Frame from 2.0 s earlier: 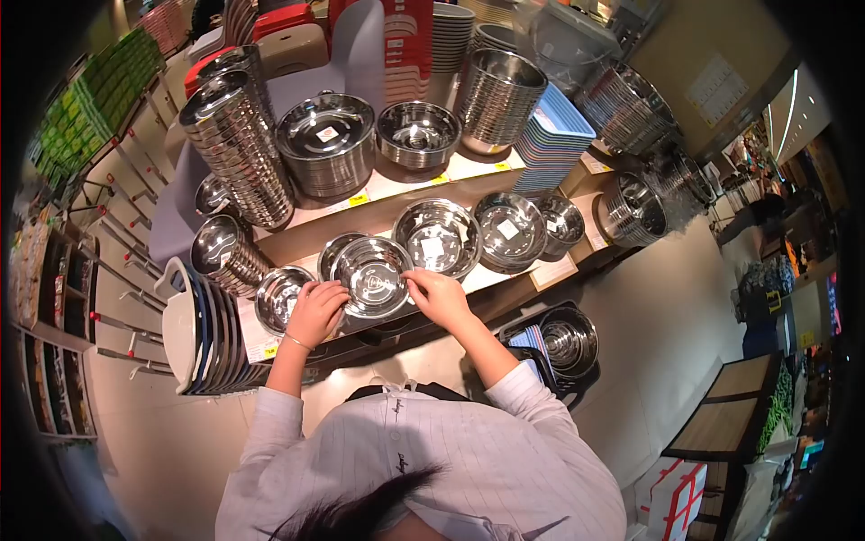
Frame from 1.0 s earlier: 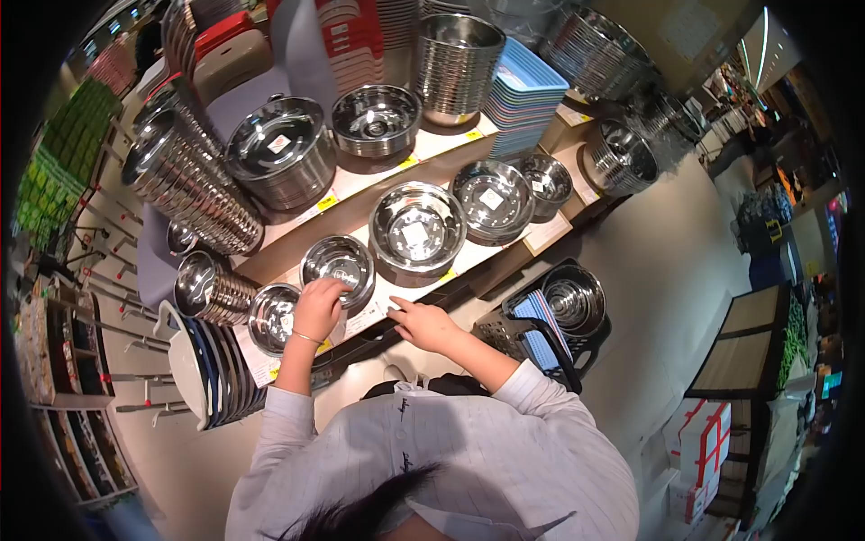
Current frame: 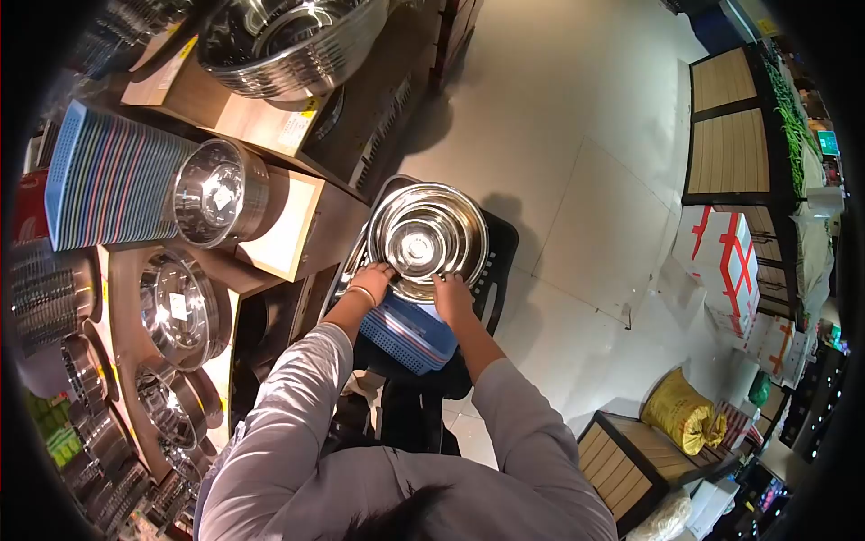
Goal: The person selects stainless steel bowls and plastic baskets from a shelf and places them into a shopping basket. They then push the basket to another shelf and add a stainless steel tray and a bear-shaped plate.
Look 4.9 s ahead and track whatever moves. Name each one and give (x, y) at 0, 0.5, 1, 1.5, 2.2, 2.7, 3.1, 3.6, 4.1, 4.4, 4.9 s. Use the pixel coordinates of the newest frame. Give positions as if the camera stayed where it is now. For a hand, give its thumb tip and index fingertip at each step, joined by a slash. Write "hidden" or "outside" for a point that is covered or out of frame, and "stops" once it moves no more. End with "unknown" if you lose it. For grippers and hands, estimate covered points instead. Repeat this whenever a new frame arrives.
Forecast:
small steel bowl: (418, 248) (418, 249) (425, 253) (375, 307) (183, 453) (182, 446) (184, 439) (176, 453) stops
left hand: (382, 284)/(392, 272) (403, 282)/(404, 274) (398, 275)/(397, 263) (333, 350)/(331, 346) (189, 493)/(172, 481) (191, 487)/(178, 480) (193, 481)/(181, 474) (173, 480)/(168, 479) (346, 331)/(347, 320) (401, 265)/(393, 259) (410, 264)/(397, 255)
right hand: (438, 292)/(436, 278) (435, 267)/(439, 263) (449, 268)/(452, 263) (423, 318)/(431, 300) (191, 475)/(179, 457) (182, 462)/(167, 447) (188, 466)/(173, 445) (256, 427)/(260, 419) (430, 294)/(439, 293) (445, 256)/(464, 249) (462, 239)/(466, 236)

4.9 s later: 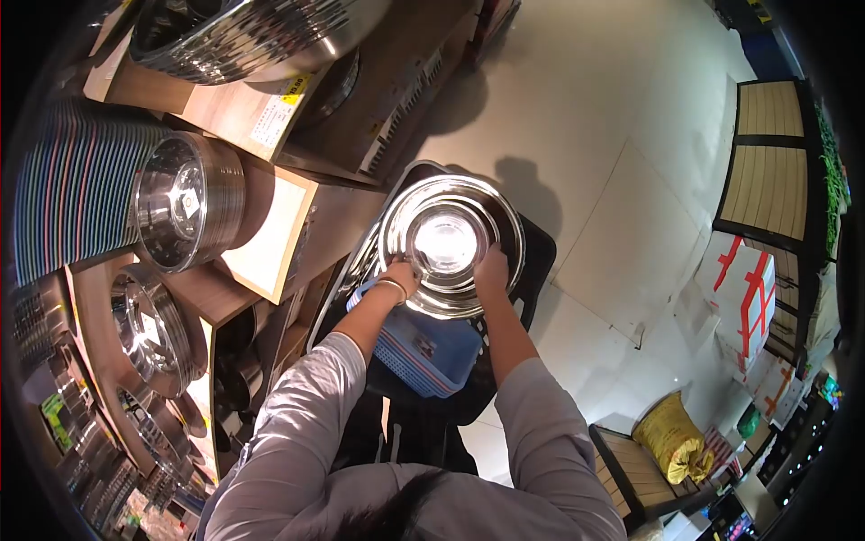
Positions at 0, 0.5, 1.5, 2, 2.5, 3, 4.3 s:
steel plate with square sticker: (445, 242) (456, 246) (172, 448) (178, 470) (149, 464) (126, 389) (81, 466)
left hand: (421, 280)/(408, 264) (390, 278)/(386, 263) (177, 484)/(143, 467) (171, 493)/(165, 481) (174, 502)/(155, 483) (144, 431)/(121, 405) (101, 488)/(97, 484)
right hand: (486, 256)/(491, 253) (497, 259)/(515, 253) (191, 462)/(199, 452) (186, 477)/(186, 470) (174, 485)/(174, 474) (159, 427)/(166, 421) (79, 463)/(81, 459)

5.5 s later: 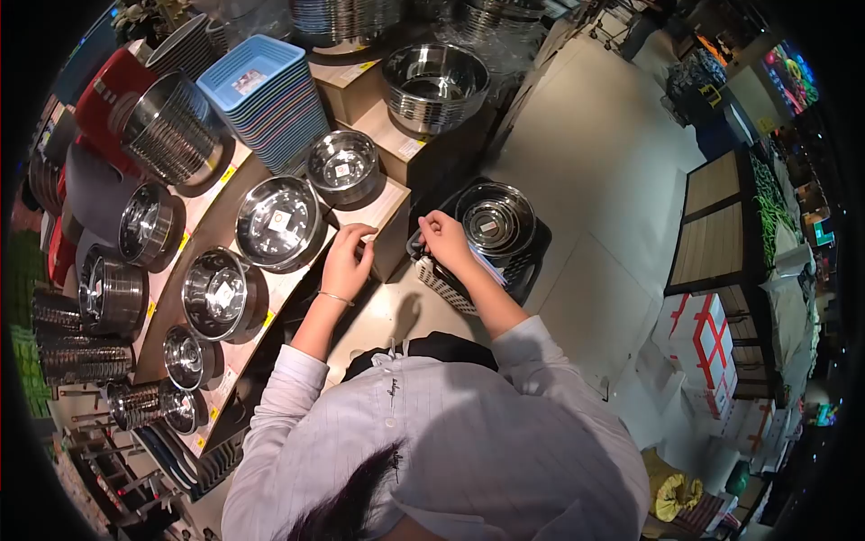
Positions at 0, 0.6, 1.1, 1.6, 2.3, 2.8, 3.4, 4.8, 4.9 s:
steel plate with long label: (491, 226) (491, 226) (486, 225) (492, 227) (505, 191) (355, 246) (85, 292) (94, 293) (94, 293)
left hand: (370, 246)/(373, 232) (476, 223)/(475, 220) (468, 240)/(469, 241) (473, 241)/(469, 243) (490, 214)/(508, 209) (332, 309)/(301, 273) (97, 341)/(79, 343) (297, 224)/(289, 195) (353, 206)/(360, 180)
right hand: (419, 222)/(422, 230) (518, 258)/(521, 256) (493, 247)/(491, 241) (496, 247)/(496, 250) (538, 214)/(536, 207) (406, 238)/(404, 214) (95, 279)/(93, 243) (293, 198)/(284, 184) (378, 170)/(376, 160)

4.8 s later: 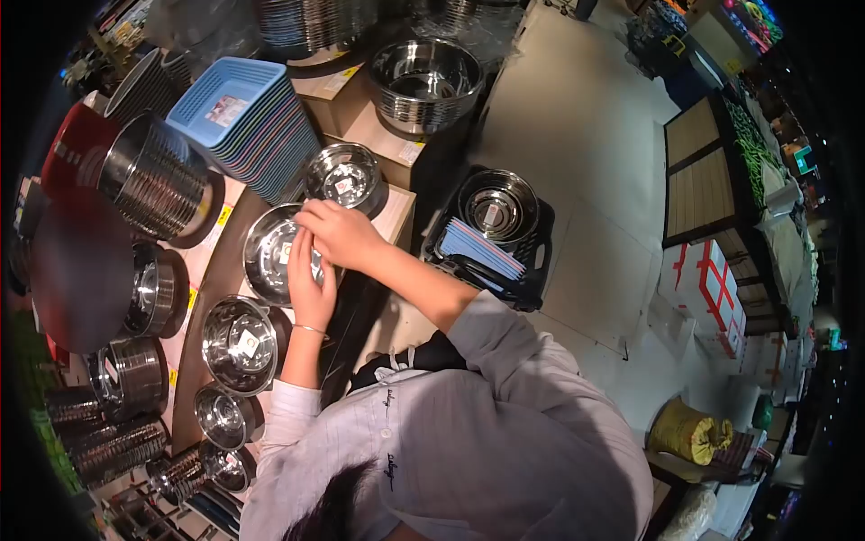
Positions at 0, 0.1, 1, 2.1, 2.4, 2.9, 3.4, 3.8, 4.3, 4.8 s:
steel plate with long label: (493, 214) (493, 214) (494, 212) (526, 187) (455, 197) (197, 387) (102, 363) (107, 359) (110, 362) (105, 370)
left hand: (323, 259)/(308, 230) (379, 228)/(382, 200) (484, 229)/(482, 225) (498, 198)/(508, 194) (437, 240)/(429, 221) (218, 459)/(207, 457) (119, 427)/(114, 427) (120, 418)/(113, 418) (136, 414)/(116, 426) (328, 256)/(319, 231)
right hand: (315, 233)/(302, 220) (398, 185)/(394, 175) (514, 212)/(517, 212) (554, 191)/(555, 189) (499, 189)/(499, 184) (193, 354)/(185, 327) (105, 360)/(97, 337) (107, 355)/(101, 338) (123, 379)/(108, 360) (328, 241)/(329, 236)

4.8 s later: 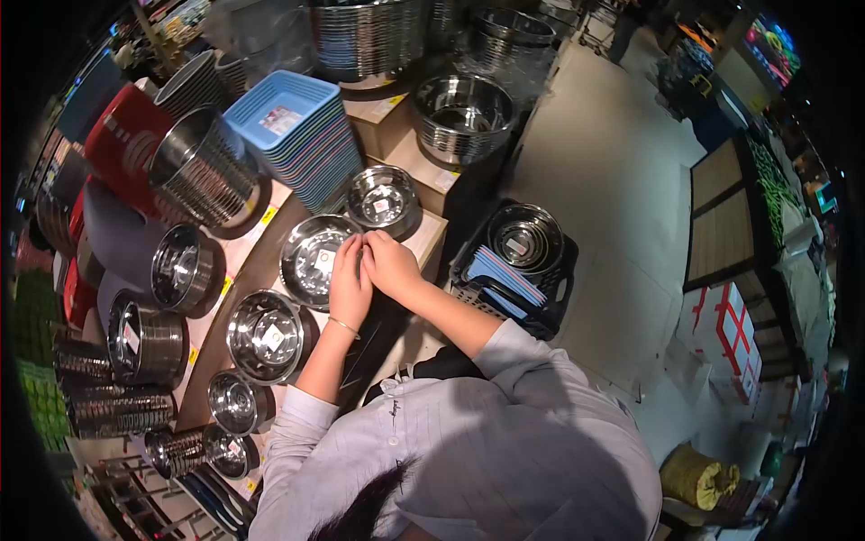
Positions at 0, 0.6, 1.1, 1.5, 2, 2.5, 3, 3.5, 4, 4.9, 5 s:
steel plate with long label: (519, 243) (519, 243) (520, 244) (522, 240) (514, 230) (405, 251) (143, 346) (125, 322) (127, 337) stops
left hand: (365, 261)/(360, 237) (507, 259)/(509, 249) (506, 262)/(507, 256) (509, 255)/(506, 246) (495, 219)/(487, 219) (376, 286)/(350, 261) (137, 405)/(134, 390) (122, 364)/(119, 364) (130, 383)/(125, 388) (400, 239)/(405, 236) (458, 222)/(459, 221)
right hand: (366, 249)/(368, 244) (545, 259)/(547, 258) (539, 246)/(542, 246) (543, 244)/(543, 242) (543, 233)/(542, 235) (450, 233)/(446, 222) (153, 334)/(151, 302) (131, 298)/(130, 277) (133, 308)/(133, 289) (454, 221)/(453, 217) (508, 222)/(507, 223)

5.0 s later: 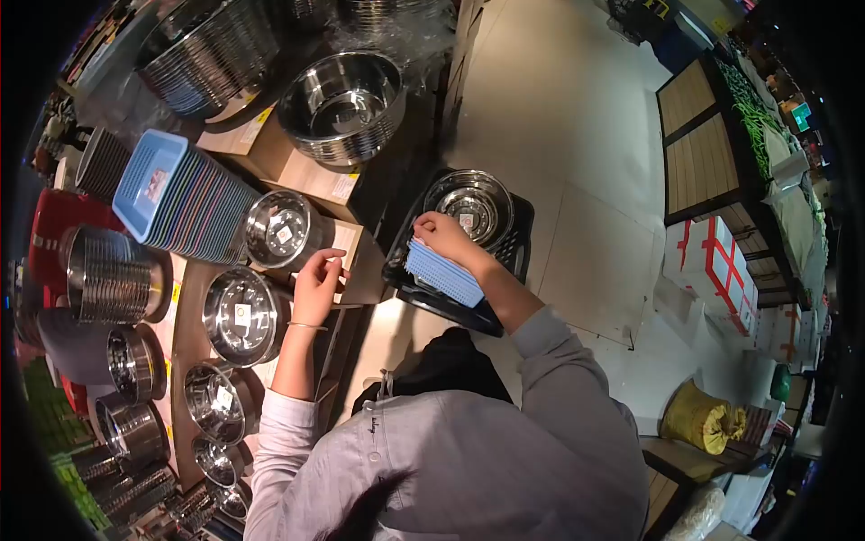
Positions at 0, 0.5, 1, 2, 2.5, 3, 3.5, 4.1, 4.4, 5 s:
wide shallow steel basin: (468, 216) (468, 216) (464, 220) (478, 198) (457, 202) (290, 356) (251, 427) (268, 415) (283, 386) (248, 314)
left hand: (339, 261)/(344, 256) (449, 228)/(442, 227) (464, 240)/(460, 241) (458, 237)/(450, 236) (437, 225)/(406, 220) (286, 371)/(260, 375) (255, 453)/(241, 450) (277, 455)/(266, 450) (283, 429)/(275, 424) (250, 366)/(253, 361)
right hand: (415, 230)/(416, 228) (498, 225)/(502, 224) (490, 214)/(494, 213) (508, 192)/(511, 191) (504, 210)/(509, 209) (340, 374)/(346, 365) (271, 433)/(275, 424) (284, 409)/(285, 399) (306, 374)/(309, 364) (260, 275)/(259, 257)

